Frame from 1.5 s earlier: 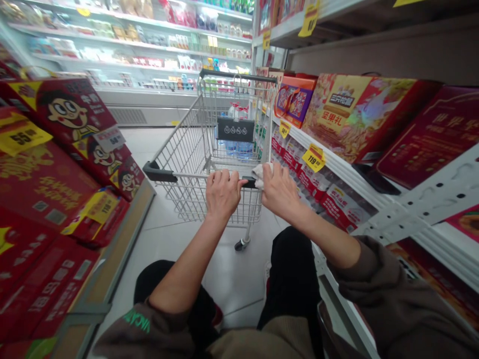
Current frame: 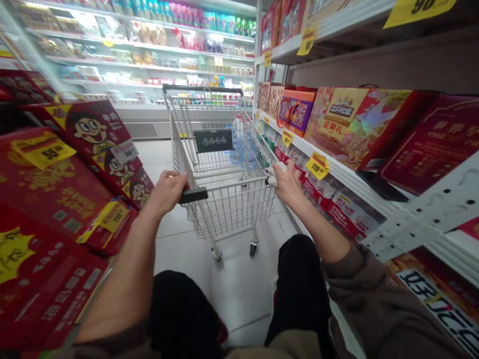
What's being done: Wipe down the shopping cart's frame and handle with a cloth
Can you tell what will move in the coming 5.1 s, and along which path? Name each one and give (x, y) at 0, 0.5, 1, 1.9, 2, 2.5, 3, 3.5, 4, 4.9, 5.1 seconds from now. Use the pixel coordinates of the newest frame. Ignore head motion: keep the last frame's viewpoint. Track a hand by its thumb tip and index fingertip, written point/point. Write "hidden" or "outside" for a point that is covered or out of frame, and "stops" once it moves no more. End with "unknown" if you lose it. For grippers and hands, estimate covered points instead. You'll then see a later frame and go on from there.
metal wire shopping cart: (221, 166) (216, 164) (209, 166) (211, 167) (210, 167) (217, 164) (226, 163) stops
white cloth: (272, 177) (228, 182) (239, 181) (231, 190) (253, 178) (268, 173) (276, 183) (275, 188) (275, 189) (273, 191) (262, 196)
left hand: (189, 175)/(187, 192) (203, 182)/(199, 195) (207, 182)/(202, 197) (202, 184)/(197, 198) (201, 184)/(196, 199) (243, 182)/(237, 188) (239, 183)/(234, 188) (238, 184)/(235, 188) (239, 185)/(235, 188) stops
right hand: (282, 184)/(273, 168) (234, 192)/(226, 181) (246, 187)/(240, 178) (238, 196)/(231, 177) (252, 192)/(248, 172) (275, 184)/(269, 166) (279, 193)/(278, 175) (276, 196)/(278, 180) (277, 197)/(275, 181) (272, 199)/(270, 184) (268, 198)/(264, 183)

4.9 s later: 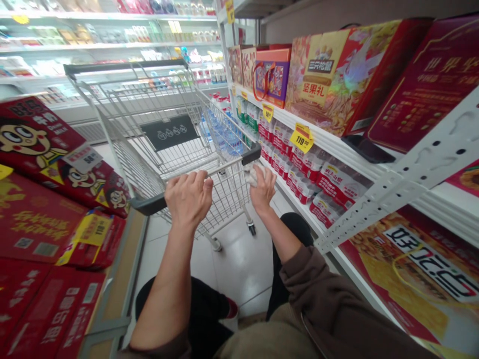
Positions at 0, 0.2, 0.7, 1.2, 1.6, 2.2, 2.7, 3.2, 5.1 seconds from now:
metal wire shopping cart: (187, 155) (185, 156) (185, 156) (181, 157) (181, 158) (179, 159) (179, 159) (177, 160) (172, 161)
white cloth: (254, 176) (242, 183) (245, 172) (235, 168) (232, 172) (226, 184) (218, 188) (219, 196) (213, 199)
left hand: (207, 179)/(207, 181) (209, 180)/(207, 181) (209, 180)/(208, 180) (162, 197)/(174, 179) (185, 198)/(192, 179) (160, 197)/(172, 179) (160, 204)/(182, 182) (166, 208)/(177, 176) (121, 210)/(173, 190)
right hand: (254, 185)/(249, 169) (249, 185)/(241, 170) (249, 181)/(241, 165) (243, 179)/(235, 163) (235, 182)/(227, 168) (231, 189)/(219, 175) (224, 194)/(212, 183) (221, 198)/(212, 183) (220, 203)/(208, 189)

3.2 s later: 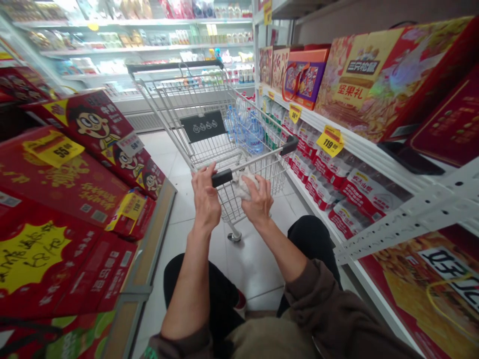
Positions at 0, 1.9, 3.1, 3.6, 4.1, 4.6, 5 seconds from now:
white cloth: (247, 186) (242, 189) (207, 208) (228, 199) (247, 184) (260, 180) (259, 182)
left hand: (209, 189)/(216, 163) (174, 185)/(210, 176) (161, 196)/(197, 184) (192, 185)/(216, 181) (197, 182)/(217, 181) (178, 182)/(205, 184) (169, 178)/(197, 184)
right hand: (248, 189)/(242, 174) (247, 193)/(238, 179) (211, 213)/(199, 210) (232, 205)/(221, 195) (251, 189)/(242, 180) (263, 183)/(256, 174) (264, 187)/(255, 178)

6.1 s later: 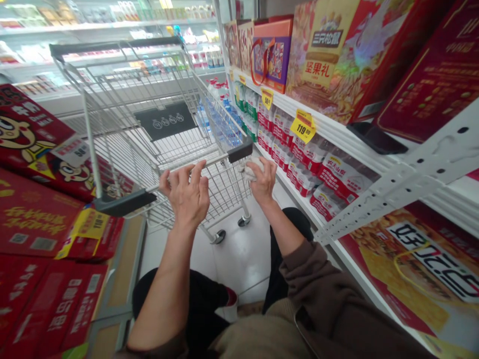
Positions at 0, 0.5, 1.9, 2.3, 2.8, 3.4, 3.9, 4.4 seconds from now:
white cloth: (252, 171) (251, 170) (249, 173) (242, 174) (235, 172) (231, 174) (226, 182) (216, 181)
left hand: (204, 178)/(204, 163) (203, 177)/(205, 162) (167, 181)/(170, 160) (169, 181)/(174, 166) (156, 186)/(161, 170) (167, 183)/(175, 167) (174, 186)/(179, 167) (141, 191)/(159, 173)
right hand: (257, 177)/(245, 168) (258, 177)/(247, 163) (254, 182)/(244, 168) (248, 183)/(238, 170) (242, 182)/(232, 168) (236, 183)/(226, 171) (232, 187)/(221, 178) (223, 188)/(210, 180)

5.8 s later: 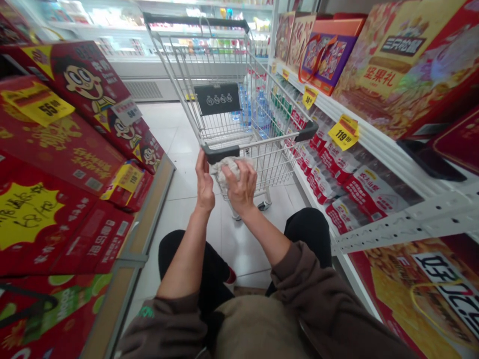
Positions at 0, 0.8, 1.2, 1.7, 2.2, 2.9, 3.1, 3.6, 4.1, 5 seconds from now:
metal wire shopping cart: (231, 124) (223, 124) (227, 128) (230, 127) (230, 128) (228, 129) (226, 130) (221, 130) (215, 128) (229, 123)
white cloth: (226, 171) (224, 183) (251, 178) (235, 185) (248, 181) (255, 181) (269, 180) (285, 173) (269, 169) (267, 171)
left hand: (207, 175)/(204, 153) (201, 177)/(222, 167) (203, 178)/(220, 166) (215, 192)/(218, 175) (216, 189)/(224, 174) (204, 187)/(218, 183) (202, 188)/(216, 185) (194, 187)/(202, 183) (198, 175)/(190, 166) (218, 167)/(213, 166)
right hand: (233, 178)/(223, 170) (216, 193)/(211, 187) (253, 182)/(244, 171) (236, 187)/(232, 180) (254, 185)/(245, 175) (262, 187)/(257, 174) (273, 186)/(268, 173) (287, 181)/(288, 167) (272, 177)/(274, 162) (268, 179)/(270, 167)

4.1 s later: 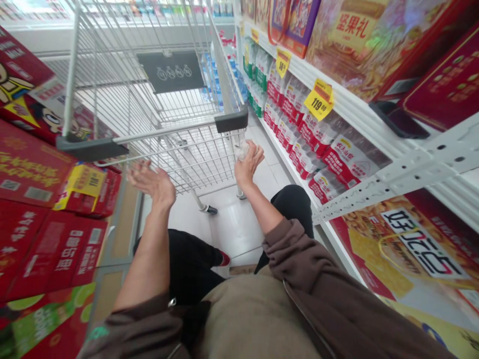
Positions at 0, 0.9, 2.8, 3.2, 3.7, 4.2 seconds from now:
metal wire shopping cart: (168, 108) (184, 99) hidden (184, 93) stops
white cloth: (242, 151) (242, 153) (226, 149) (221, 158) (215, 156) (202, 152)
left hand: (160, 167)/(149, 158) (181, 154)/(178, 154) unknown
right hand: (246, 159)/(247, 142) (245, 162)/(245, 149) (230, 154)/(222, 146) (222, 160)/(215, 155) (216, 161)/(208, 155) (206, 161)/(198, 154)

